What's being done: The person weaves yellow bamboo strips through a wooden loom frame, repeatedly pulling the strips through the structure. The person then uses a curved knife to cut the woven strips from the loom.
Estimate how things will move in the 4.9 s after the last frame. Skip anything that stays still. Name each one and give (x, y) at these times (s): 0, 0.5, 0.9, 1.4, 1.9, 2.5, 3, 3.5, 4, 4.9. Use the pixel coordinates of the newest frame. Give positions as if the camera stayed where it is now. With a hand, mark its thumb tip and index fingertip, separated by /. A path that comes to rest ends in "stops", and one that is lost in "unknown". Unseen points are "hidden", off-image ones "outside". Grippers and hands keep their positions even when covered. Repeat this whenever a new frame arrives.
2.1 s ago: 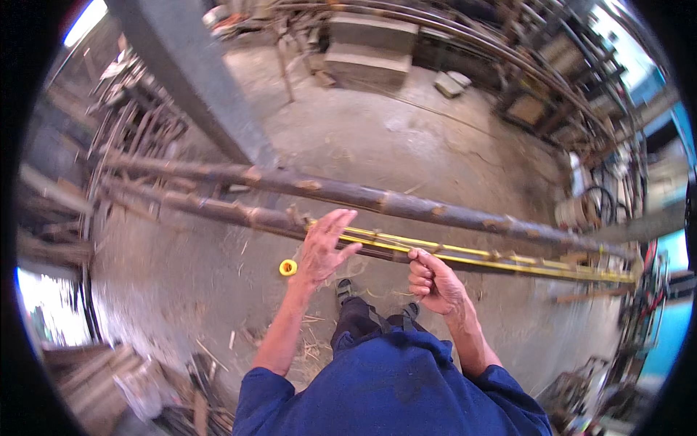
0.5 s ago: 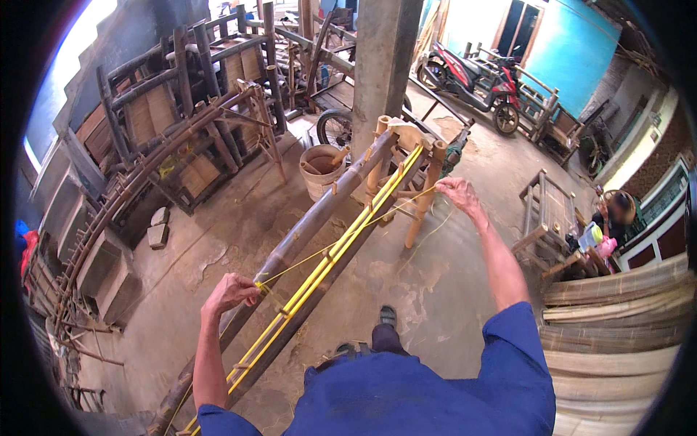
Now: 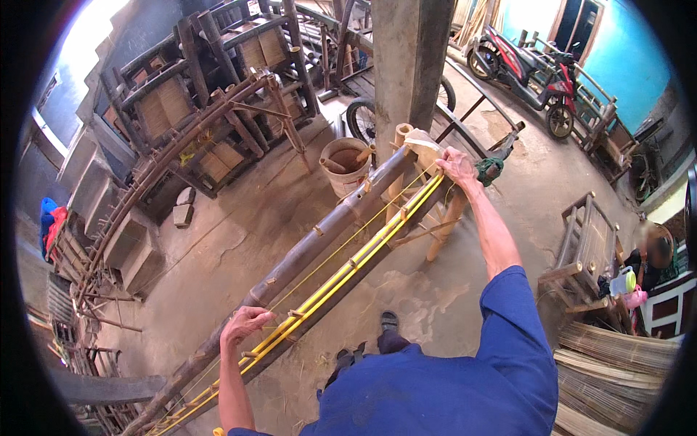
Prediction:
thin yellow string: (354, 237) (437, 202) (325, 328) (272, 345) (344, 250) (348, 263) (299, 364) outside outside outside
left hand: (271, 316)/(270, 322) (246, 314)/(247, 306) (299, 366)/(267, 356) (247, 350)/(248, 347) (267, 334)/(269, 333) (258, 325)/(262, 326) (251, 394)/(255, 388) outside/(236, 435) outside outside
right hand: (438, 162)/(446, 160) (442, 213)/(436, 223) (301, 381)/(303, 380) (281, 338)/(288, 337) (430, 159)/(434, 158) (446, 186)/(442, 183) (277, 369)/(280, 379) outside outside outside

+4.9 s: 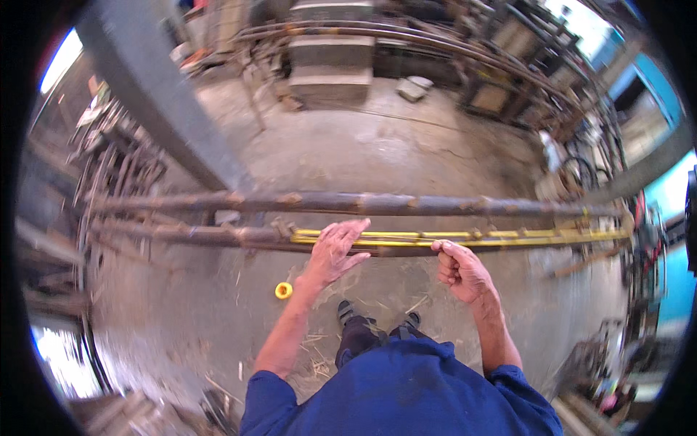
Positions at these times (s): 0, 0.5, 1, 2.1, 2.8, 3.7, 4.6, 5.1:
thin yellow string: (401, 244) (534, 274) (593, 254) (608, 225) (628, 241) (606, 247) (609, 224) (595, 231)
left hand: (371, 247)/(364, 229) (467, 209)/(455, 209) (549, 199)/(542, 196) (582, 225)/(577, 226) (585, 225)/(584, 219) (594, 255)/(590, 236) (580, 229)/(574, 229) (573, 223)/(568, 225)
right hand: (447, 243)/(434, 247) (573, 322)/(566, 324) (617, 300)/(614, 299) (629, 227)/(629, 228) (614, 254)/(610, 255) (581, 269)/(578, 269) (633, 224)/(632, 225) (620, 237)/(617, 240)

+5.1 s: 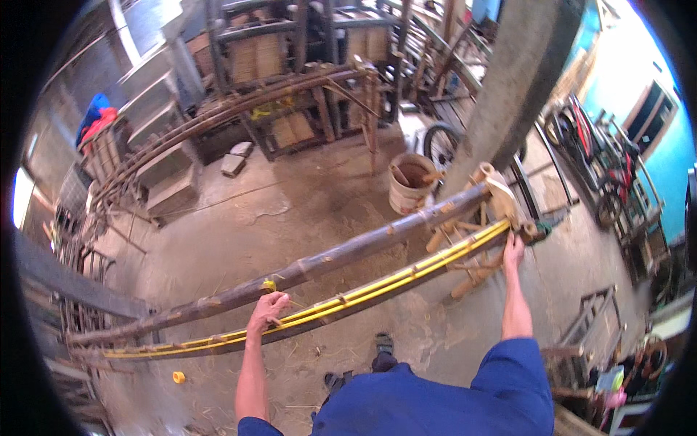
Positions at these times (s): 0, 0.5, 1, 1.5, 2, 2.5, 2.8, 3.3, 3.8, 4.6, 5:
thin yellow string: (397, 270) (298, 345) (209, 392) (132, 377) (110, 347) (109, 350) (121, 350) (192, 365) (309, 323) (411, 258) (407, 268)
left hand: (286, 296)/(289, 298) (247, 358)/(252, 353) (198, 389)/(204, 385) (130, 375)/(134, 374) (110, 345)/(113, 350) (107, 351)/(107, 347) (113, 333)/(114, 332) (160, 301)/(160, 298) (233, 295)/(230, 294) (299, 301)/(296, 303) (293, 293)/(297, 296)
right hand: (511, 233)/(511, 237) (273, 350)/(270, 359) (178, 404)/(183, 412) (128, 381)/(135, 388) (102, 338)/(103, 339) (112, 346)/(111, 350) (130, 376)/(132, 379) outside (427, 361)/(437, 355) (513, 212)/(518, 213) (513, 228)/(514, 234)

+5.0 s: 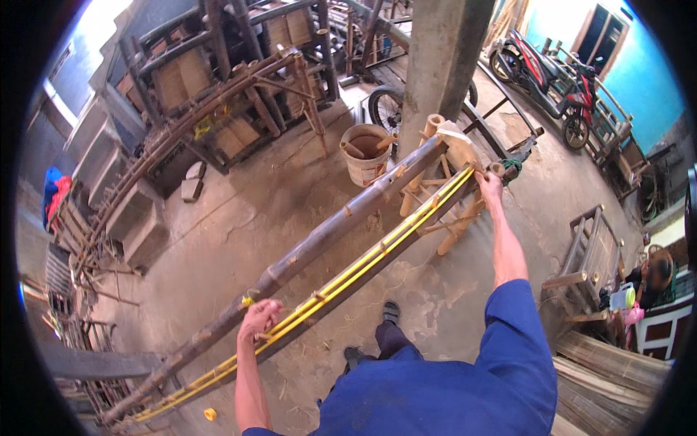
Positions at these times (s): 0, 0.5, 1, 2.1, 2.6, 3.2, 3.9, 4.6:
thin yellow string: (376, 246) (366, 292) (269, 343) (474, 209) (272, 391) (198, 421) (139, 422) (142, 409)
left hand: (273, 305)/(278, 307) (291, 350)/(265, 340) (260, 330)/(258, 325) (273, 306)/(277, 303) (245, 403)/(252, 394) (194, 422)/(200, 420) (141, 419)/(146, 420) (151, 414)/(138, 404)
right hand: (476, 174)/(480, 180) (355, 328)/(348, 323) (277, 362)/(282, 360) (472, 210)/(466, 210) (239, 409)/(243, 417) outside (135, 426)/(138, 427) (140, 408)/(140, 408)

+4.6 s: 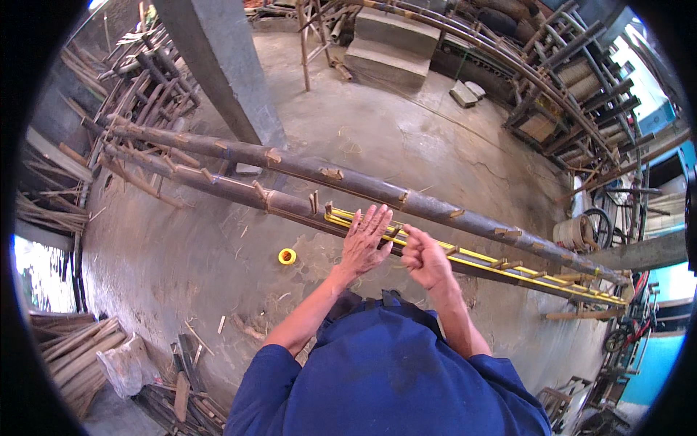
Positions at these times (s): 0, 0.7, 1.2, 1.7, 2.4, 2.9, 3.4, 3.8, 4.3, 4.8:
thin yellow string: (394, 227) (404, 250) (453, 267) (456, 259) (451, 260) (436, 261) (442, 263) (439, 257) (448, 256) (456, 258)
left hand: (391, 243)/(390, 213) (380, 262)/(380, 242) (445, 274)/(446, 268) (443, 259)/(444, 257) (442, 267)/(438, 260) (431, 271)/(426, 263) (430, 260)/(431, 254) (433, 256)/(432, 252) (442, 257)/(440, 255) (445, 260)/(447, 257)
right hand: (414, 229)/(407, 227) (436, 276)/(436, 269) (464, 267)/(465, 262) (470, 255)/(469, 255) (465, 258)/(465, 253) (444, 263)/(442, 258) (454, 272)/(449, 264) (449, 265)/(446, 258) (457, 259)/(457, 257) (467, 255)/(465, 258)

